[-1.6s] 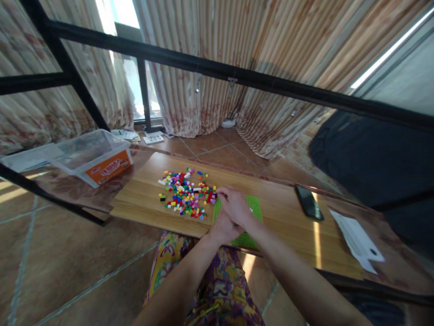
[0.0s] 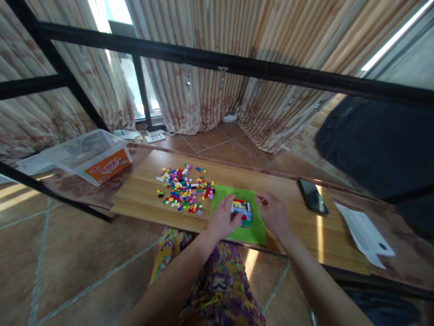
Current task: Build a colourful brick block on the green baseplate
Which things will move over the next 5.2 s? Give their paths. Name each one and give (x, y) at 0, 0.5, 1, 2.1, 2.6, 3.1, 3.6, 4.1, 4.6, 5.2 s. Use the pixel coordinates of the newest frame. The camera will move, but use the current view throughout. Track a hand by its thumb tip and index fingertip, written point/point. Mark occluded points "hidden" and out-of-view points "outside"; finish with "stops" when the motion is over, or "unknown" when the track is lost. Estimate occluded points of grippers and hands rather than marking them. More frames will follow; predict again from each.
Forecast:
white brick: (258, 199) (264, 208) (264, 208) hidden hidden hidden hidden (265, 207) (263, 206) (248, 204)
small red brick: hidden (205, 197) (206, 192) (241, 203) (245, 202) (245, 202) (245, 200) hidden hidden hidden
left hand: (240, 214)/(236, 197) (238, 218)/(239, 209) (237, 217)/(240, 208) (239, 214)/(237, 198) stops
right hand: (256, 198)/(252, 198) (204, 200)/(203, 200) (206, 195)/(204, 196) (242, 204)/(238, 204) (245, 203)/(243, 200) (243, 202)/(244, 199) (242, 202)/(244, 198) (269, 205)/(269, 206) (264, 206)/(261, 207) (248, 204)/(245, 208)

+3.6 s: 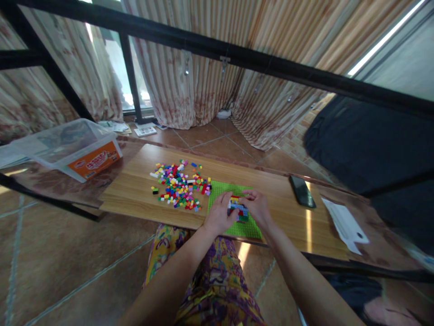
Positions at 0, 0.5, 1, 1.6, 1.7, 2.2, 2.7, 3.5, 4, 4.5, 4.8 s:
white brick: hidden (261, 203) (258, 202) (245, 200) stops
small lilac brick: hidden hidden hidden hidden hidden hidden hidden (210, 193) (211, 190) (211, 187) (252, 186)
right hand: (239, 199)/(240, 194) (265, 201)/(264, 202) (260, 202)/(256, 203) (244, 201)/(242, 204) (244, 200)/(242, 204) (243, 201)/(242, 204) (257, 200)/(253, 200) (209, 192)/(207, 193) unknown

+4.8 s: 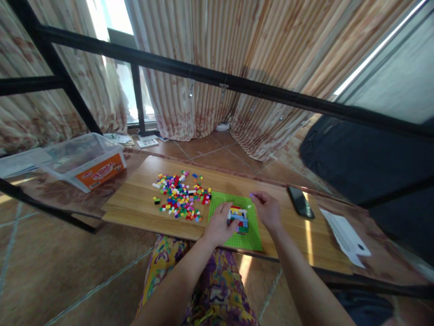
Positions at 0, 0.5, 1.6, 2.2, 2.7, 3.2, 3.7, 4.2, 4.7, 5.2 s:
small lilac brick: (252, 196) (244, 206) (243, 208) (244, 209) hidden hidden hidden hidden hidden hidden
small pink brick: hidden hidden hidden hidden (208, 199) (208, 199) (252, 207) (246, 206) (244, 208) (244, 209)
left hand: (236, 221)/(234, 205) (236, 220)/(234, 204) (237, 221)/(234, 204) (237, 221)/(234, 205) (236, 224)/(237, 215) unknown
right hand: (250, 196)/(248, 196) (246, 207)/(242, 208) (241, 207)/(241, 210) (243, 206)/(242, 209) (208, 201)/(207, 205) (209, 200)/(207, 203) (252, 207)/(250, 210) (248, 210)/(244, 213) (246, 210)/(242, 212) (244, 211)/(243, 212)

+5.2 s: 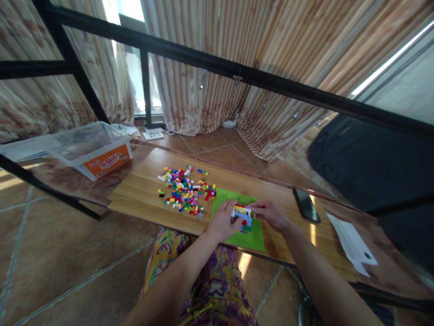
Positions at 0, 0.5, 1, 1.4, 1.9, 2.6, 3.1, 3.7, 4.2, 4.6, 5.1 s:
light blue brick: hidden (201, 214) (201, 214) (201, 214) (201, 214) (204, 211) (210, 200) (214, 200) (215, 203) (213, 201) (211, 199)
left hand: (242, 219)/(238, 203) (241, 220)/(237, 200) (235, 208)/(230, 195) (234, 207)/(231, 194) (167, 205)/(158, 193) (176, 195)/(170, 186) stops
right hand: (249, 210)/(248, 211) (254, 208)/(251, 206) (238, 232)/(248, 206) (245, 226)/(254, 202) (244, 217)/(245, 203) (205, 212)/(202, 208) (212, 201)/(208, 201) (215, 200)/(215, 200) (217, 201)/(217, 201) (214, 201)/(215, 199) (210, 203)/(210, 199)

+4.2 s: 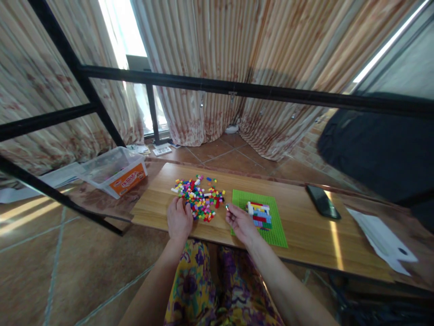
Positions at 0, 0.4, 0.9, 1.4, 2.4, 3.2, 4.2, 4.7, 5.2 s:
small yellow brick: (224, 192) (224, 192) (224, 192) (224, 192) (224, 192) (224, 192) (276, 212) (257, 210) (257, 210)
right hand: (228, 206)/(228, 206) (226, 206)/(226, 205) (222, 208)/(222, 205) (221, 205)/(221, 206) (222, 200)/(219, 197) (227, 194)/(221, 194) (278, 212)/(275, 213) (260, 211)/(256, 213) (258, 211)/(254, 214)

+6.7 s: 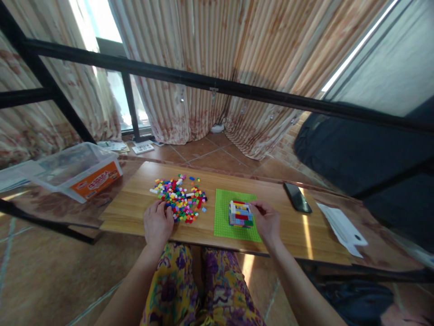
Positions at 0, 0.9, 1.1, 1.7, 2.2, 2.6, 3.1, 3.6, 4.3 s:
small black brick: (205, 198) (204, 199) (205, 197) (202, 200) (198, 202) (220, 202) (260, 205) (252, 205) (253, 207)
right hand: (250, 205)/(248, 206) (203, 200)/(200, 200) (205, 197)/(202, 198) (199, 200)/(199, 204) (194, 202)/(192, 199) (221, 201)/(217, 200) (259, 203)/(257, 203) (254, 207)/(250, 205) (255, 208)/(252, 208)

